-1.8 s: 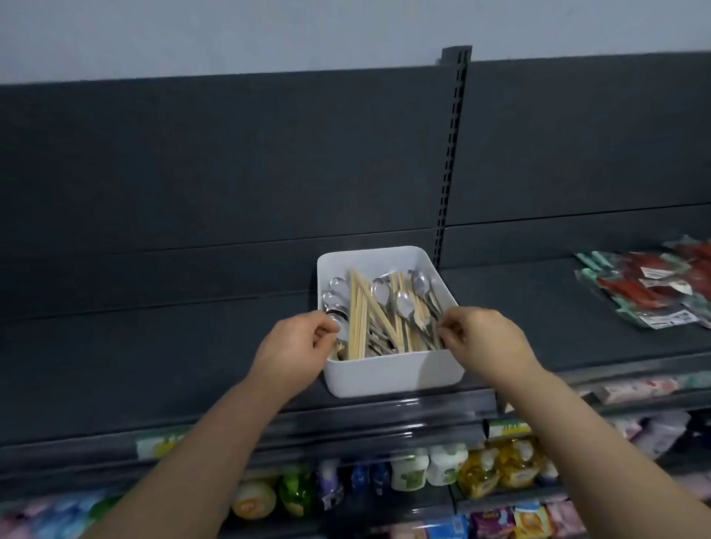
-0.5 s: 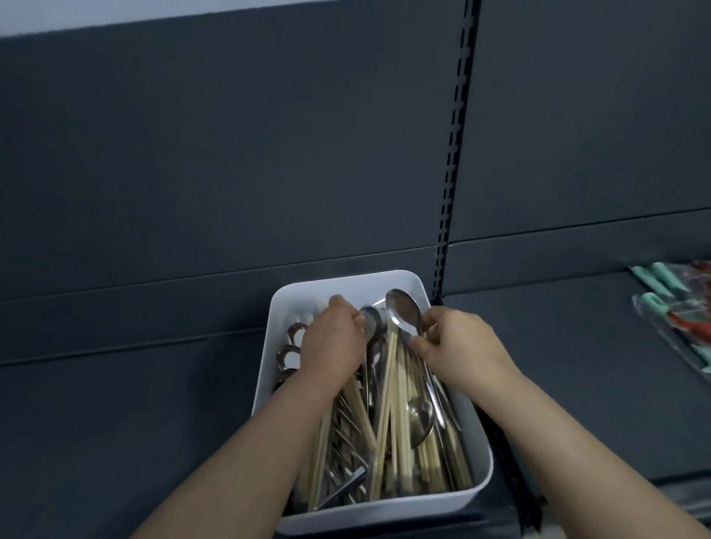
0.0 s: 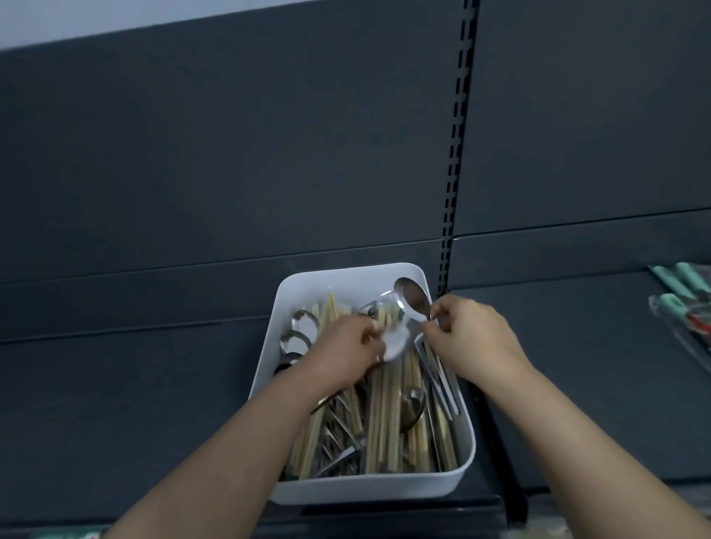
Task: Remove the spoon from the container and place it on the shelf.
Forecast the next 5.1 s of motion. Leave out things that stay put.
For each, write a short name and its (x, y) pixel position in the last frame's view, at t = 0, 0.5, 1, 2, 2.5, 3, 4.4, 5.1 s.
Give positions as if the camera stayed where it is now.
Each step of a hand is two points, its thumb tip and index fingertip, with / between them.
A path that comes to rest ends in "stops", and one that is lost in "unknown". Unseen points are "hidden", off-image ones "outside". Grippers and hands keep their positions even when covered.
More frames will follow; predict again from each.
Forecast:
bunch of metal spoons: (380, 351) (370, 330) (380, 333) (300, 340) (299, 334) (298, 333) outside outside
bunch of metal spoons: (424, 328) (437, 330) (442, 333) (364, 344) (360, 358) (370, 364) (81, 404) outside
left hand: (380, 340)/(381, 347) (366, 307)/(368, 312) (396, 317)/(377, 329) (310, 310)/(303, 316) (313, 307)/(307, 314) (319, 303)/(313, 312) outside/(2, 436) outside
right hand: (427, 317)/(430, 319) (436, 318)/(442, 318) (439, 322)/(451, 334) (362, 344)/(377, 346) (365, 360)/(376, 348) (368, 358)/(381, 359) (70, 417)/(72, 409) outside

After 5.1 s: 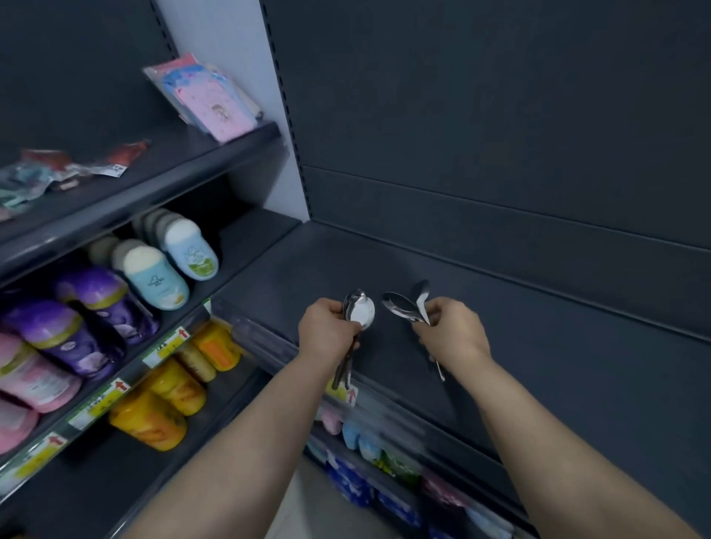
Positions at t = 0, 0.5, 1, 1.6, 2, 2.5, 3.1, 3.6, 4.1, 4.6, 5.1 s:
bunch of metal spoons: (353, 330) (330, 293) stops
bunch of metal spoons: (419, 320) (370, 288) stops
bunch of wrapped chopsticks: hidden hidden hidden hidden outside outside outside outside outside (685, 437) (683, 428)
left hand: (358, 326)/(350, 312) (337, 287)/(323, 277) (335, 283)/(341, 273) (587, 416)/(600, 405) outside outside outside outside outside outside/(694, 372) outside
right hand: (419, 321)/(414, 315) (356, 290)/(371, 290) (375, 296)/(382, 296) (691, 484)/(678, 459) outside outside outside outside outside outside outside

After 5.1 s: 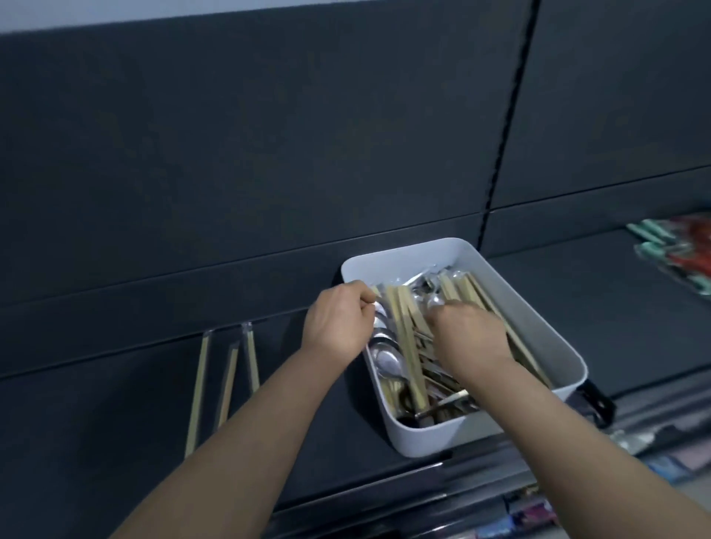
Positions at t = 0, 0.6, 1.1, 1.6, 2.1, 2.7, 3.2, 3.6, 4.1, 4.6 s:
bunch of wrapped chopsticks: (408, 350) (414, 335) (415, 350) (401, 318) (271, 340) (223, 424) (226, 412) stops
wrapped pair of chopsticks: hidden (470, 334) (475, 322) (464, 308) (332, 316) (260, 387) stops
bunch of metal spoons: hidden hidden hidden hidden hidden (388, 338) (388, 338) (388, 338) (404, 333) (410, 322)
bunch of metal spoons: hidden hidden hidden hidden hidden hidden (409, 377) (411, 369) (457, 315) (467, 343)
left hand: (363, 300)/(374, 298) (408, 316)/(403, 321) (411, 331)/(411, 330) (400, 299)/(391, 315) (268, 302)/(259, 322) (195, 371)/(211, 355) (346, 313)/(354, 304) (341, 313)/(351, 305) (388, 343)/(381, 332) (422, 338)/(397, 317)
right hand: (449, 325)/(432, 316) (482, 321)/(481, 322) (481, 319)/(480, 312) (490, 314)/(475, 300) (336, 306)/(323, 283) (271, 375)/(264, 373) (444, 332)/(424, 325) (419, 362)/(416, 347) (456, 306)/(459, 313) (464, 339)/(466, 333)

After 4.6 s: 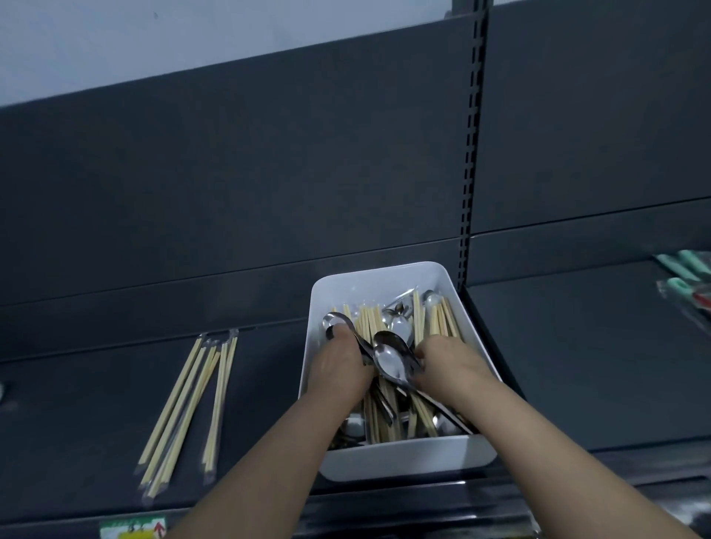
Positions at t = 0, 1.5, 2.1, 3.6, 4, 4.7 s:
bunch of metal spoons: (355, 345) (337, 317) outside outside outside outside
bunch of metal spoons: (409, 372) (367, 302) (2, 447) outside stops
left hand: (368, 362)/(347, 338) (326, 310)/(322, 317) outside outside (44, 440)/(68, 436) (329, 373)/(351, 369)
right hand: (407, 367)/(417, 362) (371, 314)/(374, 293) outside/(0, 441) outside (90, 452)/(104, 439) (422, 397)/(413, 382)

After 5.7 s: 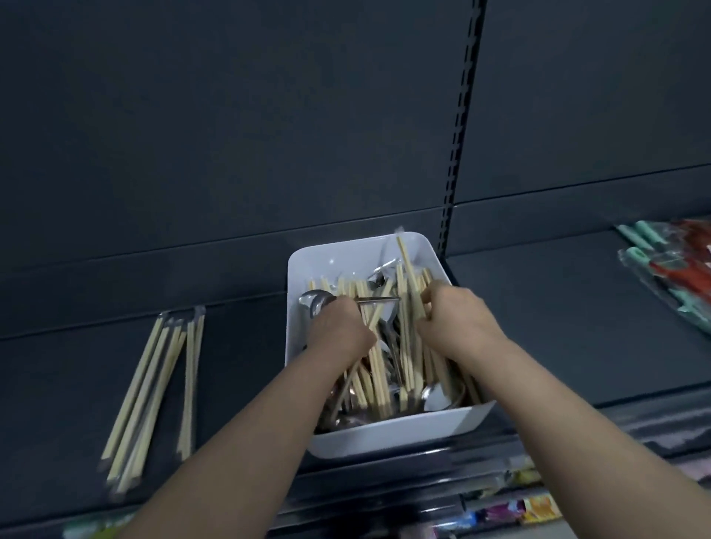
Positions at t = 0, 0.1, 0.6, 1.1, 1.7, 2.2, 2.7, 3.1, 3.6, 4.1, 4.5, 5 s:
bunch of wrapped chopsticks: (361, 350) (363, 351) (330, 334) (368, 334) (331, 291) (194, 282) (167, 398) (178, 387) stops
bunch of wrapped chopsticks: (418, 306) (415, 312) (371, 343) (410, 331) (415, 317) (270, 293) (200, 381) stops
bunch of metal soup spoons: hidden hidden hidden hidden hidden hidden hidden hidden (378, 339) (392, 340) (388, 343) (405, 285)
left hand: (363, 332)/(357, 327) (360, 330)/(358, 337) (330, 327)/(336, 340) (365, 327)/(361, 331) (324, 288)/(325, 296) (175, 274)/(184, 278) (132, 369)/(141, 367) (227, 310)/(247, 300) (329, 300)/(343, 292) (349, 323)/(354, 324) (343, 307)/(350, 299) (376, 326)/(366, 338)
right hand: (431, 315)/(428, 303) (427, 320)/(423, 305) (379, 345)/(384, 332) (422, 328)/(421, 307) (415, 322)/(417, 316) (262, 310)/(254, 282) (196, 380)/(206, 384) (300, 331)/(288, 317) (369, 351)/(382, 350) (404, 310)/(409, 317) (400, 366)/(413, 357) (417, 312)/(421, 312)

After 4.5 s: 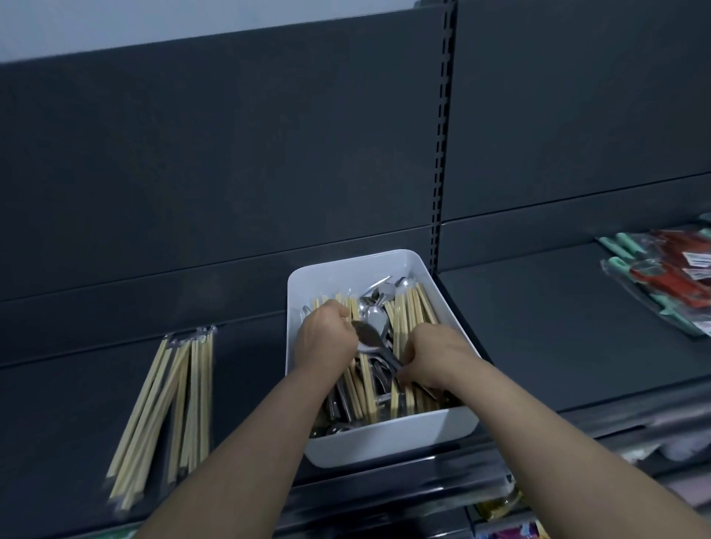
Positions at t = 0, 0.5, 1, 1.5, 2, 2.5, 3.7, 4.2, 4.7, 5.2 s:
metal spoon: (378, 328) (381, 332) (381, 329) (335, 312) (44, 428) outside outside outside hidden hidden
bunch of metal soup spoons: (383, 352) (398, 297) (396, 288) (363, 289) (106, 382) outside outside outside hidden hidden
left hand: (340, 319)/(347, 312) (372, 337)/(362, 348) (383, 352)/(369, 349) (323, 325)/(326, 336) (51, 436)/(59, 461) outside outside (20, 432)/(46, 414) (290, 409)/(304, 384) (363, 346)/(375, 344)
right hand: (396, 374)/(408, 366) (410, 322)/(414, 322) (413, 315)/(415, 314) (380, 315)/(384, 312) (135, 408)/(128, 411) outside outside (57, 439)/(73, 420) (373, 442)/(375, 417) (452, 372)/(439, 365)

